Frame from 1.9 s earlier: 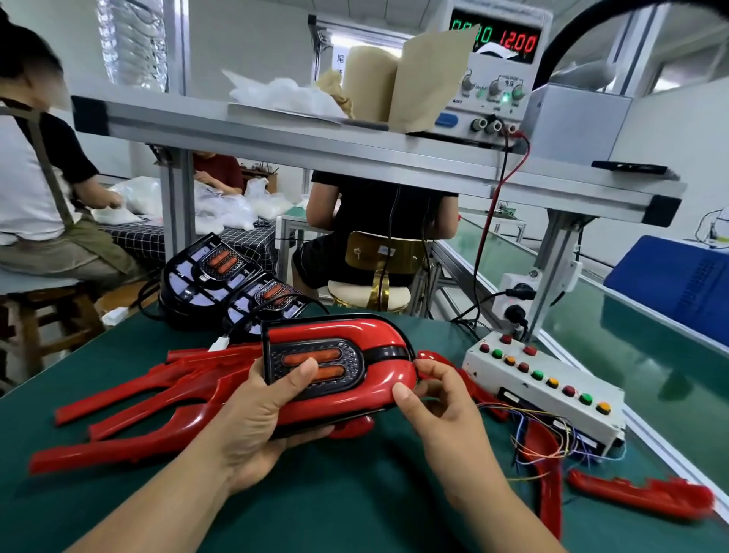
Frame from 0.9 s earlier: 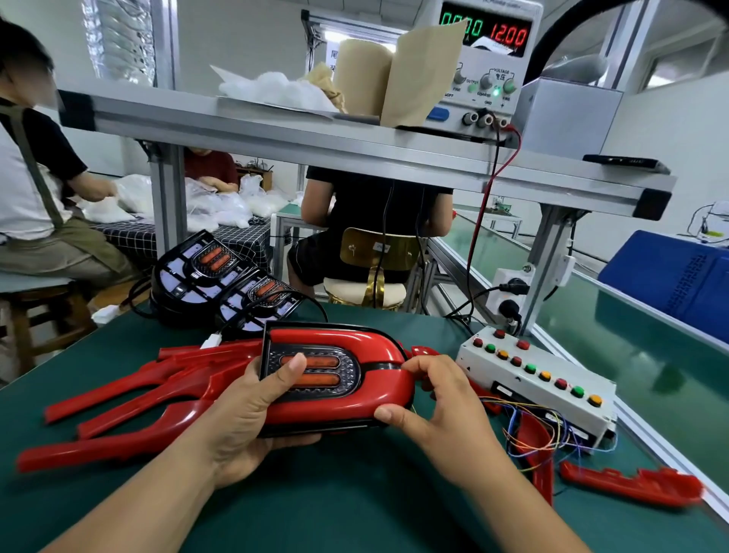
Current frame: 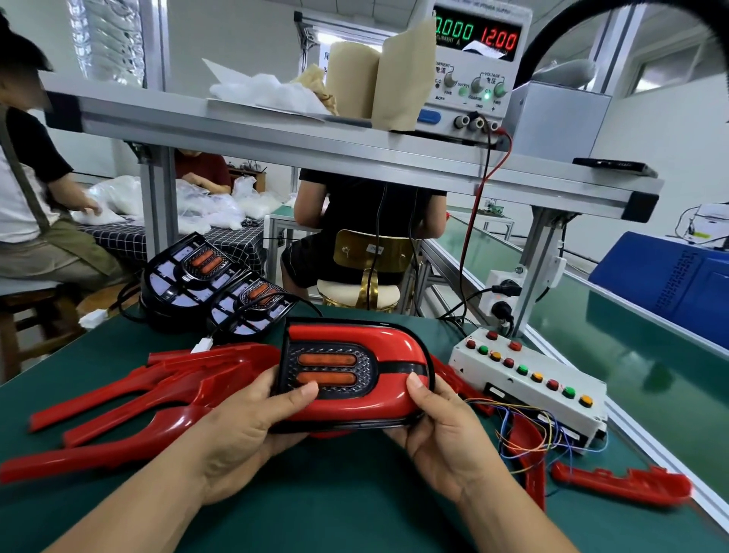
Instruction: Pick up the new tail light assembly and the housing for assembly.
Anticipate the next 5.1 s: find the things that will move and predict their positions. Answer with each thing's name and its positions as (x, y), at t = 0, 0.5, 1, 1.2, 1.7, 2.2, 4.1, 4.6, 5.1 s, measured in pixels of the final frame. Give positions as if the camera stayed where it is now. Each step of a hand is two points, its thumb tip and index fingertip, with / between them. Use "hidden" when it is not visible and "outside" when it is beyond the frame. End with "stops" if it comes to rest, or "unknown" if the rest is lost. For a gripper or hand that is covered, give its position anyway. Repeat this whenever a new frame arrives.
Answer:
red and black tail light assembly: (352, 375) (355, 379) (354, 377) (355, 377) (353, 382) (360, 387) hidden (363, 397) (417, 404)
curved red plastic cover: (367, 337) (369, 340) (366, 342) (307, 475) stops
curved red plastic cover: (458, 383) (458, 383) (458, 383) (458, 383) (458, 383) (458, 383) (458, 383) (458, 383) (443, 380)
left hand: (316, 392)/(323, 360) (324, 402)/(325, 360) (325, 409)/(326, 364) (326, 411)/(329, 375) (325, 414)/(326, 384) (317, 424)/(310, 383) unknown
right hand: (400, 382)/(389, 365) (395, 386)/(386, 364) (397, 384)/(387, 364) (395, 387)/(390, 378) (394, 385)/(381, 377) (398, 398)/(384, 386) unknown

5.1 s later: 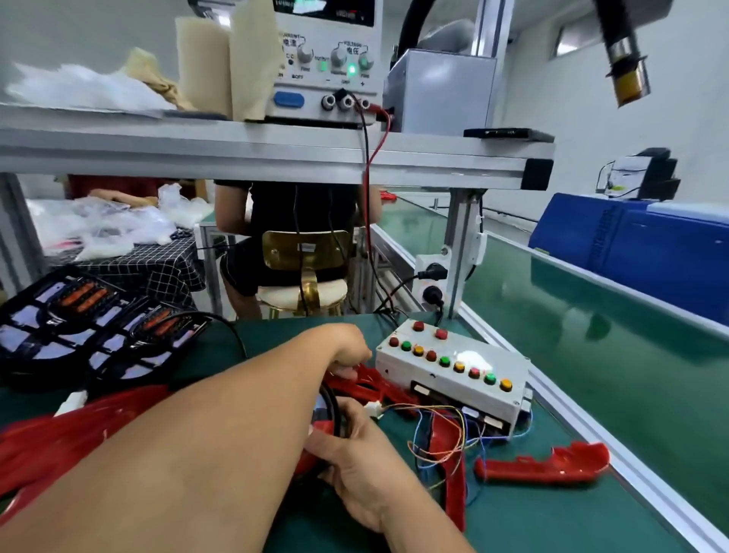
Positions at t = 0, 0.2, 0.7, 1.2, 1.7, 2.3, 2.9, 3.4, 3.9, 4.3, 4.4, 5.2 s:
red and black tail light assembly: (321, 431) (321, 429) (250, 437) (247, 448) (251, 455) (253, 450) (249, 450) (247, 450) (244, 446) (242, 455) (243, 455) (261, 426)
curved red plastic cover: (370, 385) (342, 373) (253, 266) (292, 381) (306, 391) (290, 394) (293, 398) (288, 396) (269, 394) (262, 401) (261, 401) (278, 381)
left hand: (364, 355)/(358, 360) (381, 340)/(350, 360) (265, 227)/(268, 213) (302, 391)/(326, 357) (309, 393)/(331, 368) (275, 400)/(300, 364) (279, 396)/(300, 379) (265, 389)/(302, 370) (198, 381)/(206, 368) (194, 384)/(197, 384) (198, 385)/(198, 387) (180, 402)/(193, 361)
right hand: (283, 442)/(304, 406) (286, 438)/(306, 408) (293, 444)/(308, 411) (292, 440)/(305, 408) (292, 442)/(306, 408) (302, 398)/(308, 408) (303, 404)/(309, 405) (309, 394)/(312, 404) (321, 388)/(313, 400) (311, 388)/(310, 400) (312, 388)/(309, 399) (343, 366)/(321, 397)

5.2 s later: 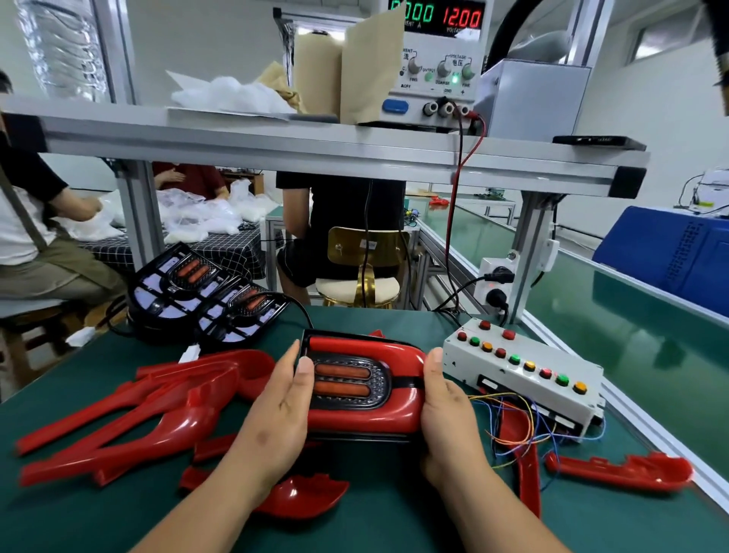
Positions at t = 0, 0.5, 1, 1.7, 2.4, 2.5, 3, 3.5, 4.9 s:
red and black tail light assembly: (361, 387) (349, 390) (336, 400) (390, 363) (345, 490) (347, 499) (361, 507) (361, 507) (355, 505)
curved red plastic cover: (290, 496) (290, 496) (290, 496) (302, 453) (260, 418) (260, 420) (243, 428) stops
curved red plastic cover: (374, 351) (360, 351) (349, 360) (407, 332) (360, 440) (362, 446) (375, 452) stops
curved red plastic cover: (214, 447) (214, 447) (214, 447) (316, 420) (272, 377) (272, 377) (262, 389) stops
left hand: (302, 355)/(298, 327) (304, 332)/(321, 346) (303, 338)/(309, 353) (312, 486)/(294, 430) (279, 459)/(252, 398) (268, 462)/(248, 399) (143, 334)/(142, 322) (268, 333)/(267, 324) (317, 545)/(265, 408)
right hand: (428, 347)/(399, 376) (410, 349)/(403, 364) (393, 358)/(387, 368) (466, 335)/(434, 359) (410, 414)/(408, 463) (422, 419)/(421, 471) (430, 377)/(438, 378) (429, 445)/(435, 431) (433, 528)/(431, 423)

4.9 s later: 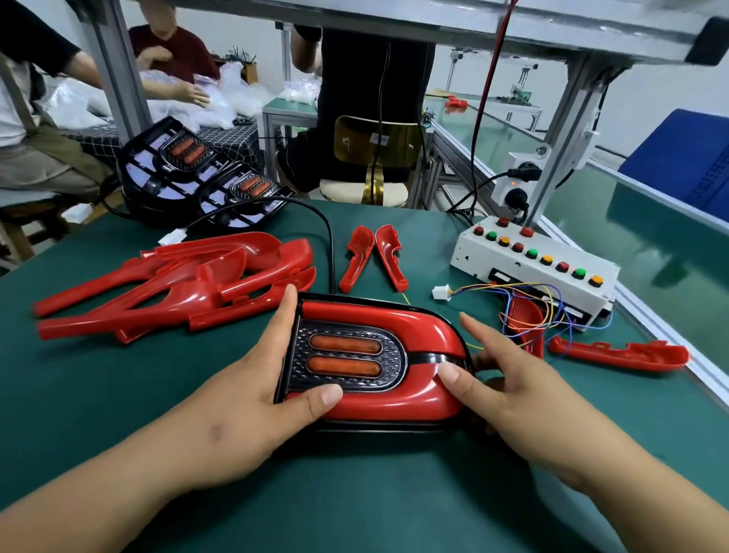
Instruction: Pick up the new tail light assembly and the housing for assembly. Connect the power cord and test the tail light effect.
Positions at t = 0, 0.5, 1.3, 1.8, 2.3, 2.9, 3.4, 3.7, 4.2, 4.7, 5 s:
red and black tail light assembly: (370, 365) (369, 363) (352, 339) (349, 336) (355, 345) stops
curved red plastic cover: (390, 320) (390, 322) (369, 304) (367, 303) (374, 309) stops
white test connector with colored wires: (442, 293) (442, 293) (442, 293) (442, 293) (442, 293) (438, 274) (492, 238) (517, 208) (496, 227) (484, 241) (476, 275)
left hand: (339, 386)/(281, 269) (338, 399)/(335, 281) (326, 376)/(299, 259) (320, 370)/(305, 264) (246, 287)/(245, 212) (179, 215)/(164, 226) (348, 58)/(358, 12) (460, 206)/(490, 154) (477, 227)/(494, 209) (487, 240)/(477, 243) (442, 210)/(459, 167)
right hand: (450, 380)/(447, 300) (438, 369)/(422, 307) (408, 338)/(408, 276) (422, 333)/(419, 271) (451, 263)/(452, 251) (454, 268)/(453, 271) (493, 243)/(493, 236) (523, 221)/(527, 218) (514, 234)/(502, 235) (494, 240)/(490, 245) (499, 261)/(491, 254)

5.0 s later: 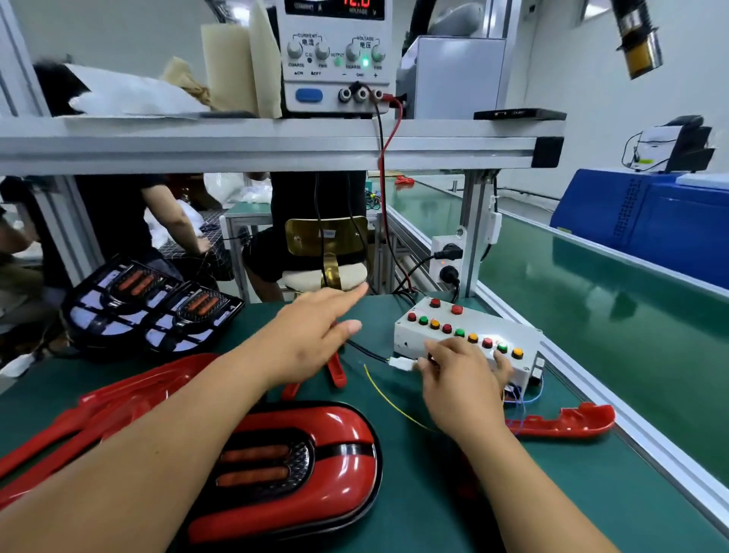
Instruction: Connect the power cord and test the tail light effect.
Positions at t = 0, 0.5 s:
left hand: (355, 318)/(367, 278) (165, 387)/(191, 369)
right hand: (423, 351)/(419, 343) (407, 334)/(409, 331)

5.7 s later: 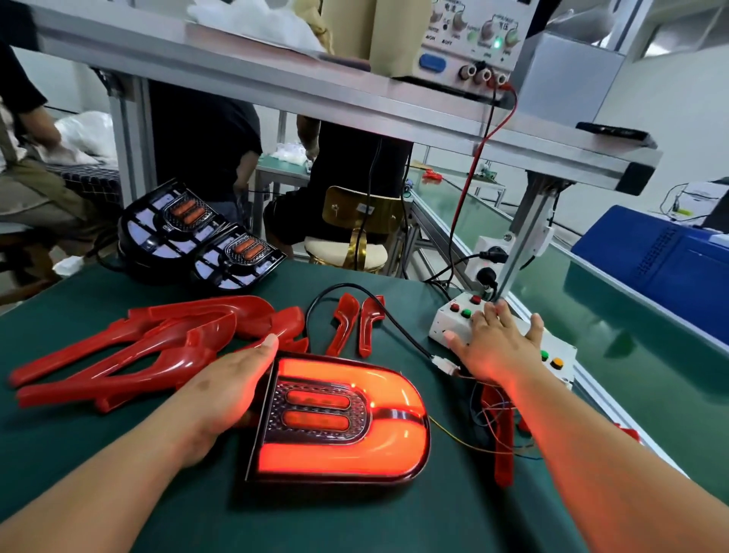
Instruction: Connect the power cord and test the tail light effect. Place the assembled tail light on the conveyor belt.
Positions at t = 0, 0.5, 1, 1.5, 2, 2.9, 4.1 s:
red and black tail light assembly: (339, 420) (339, 420) (339, 420) (339, 420) (342, 418) (530, 353) outside
curved red plastic cover: (358, 379) (358, 379) (358, 379) (358, 379) (314, 370) (545, 321) outside
white test connector with colored wires: (450, 368) (450, 345) (461, 339) (467, 375) (467, 375) hidden hidden
right hand: (449, 326)/(478, 305) (455, 339)/(462, 341) (452, 339)/(467, 331) (338, 362)/(337, 336) (310, 377)/(324, 382) (557, 312)/(512, 354) outside

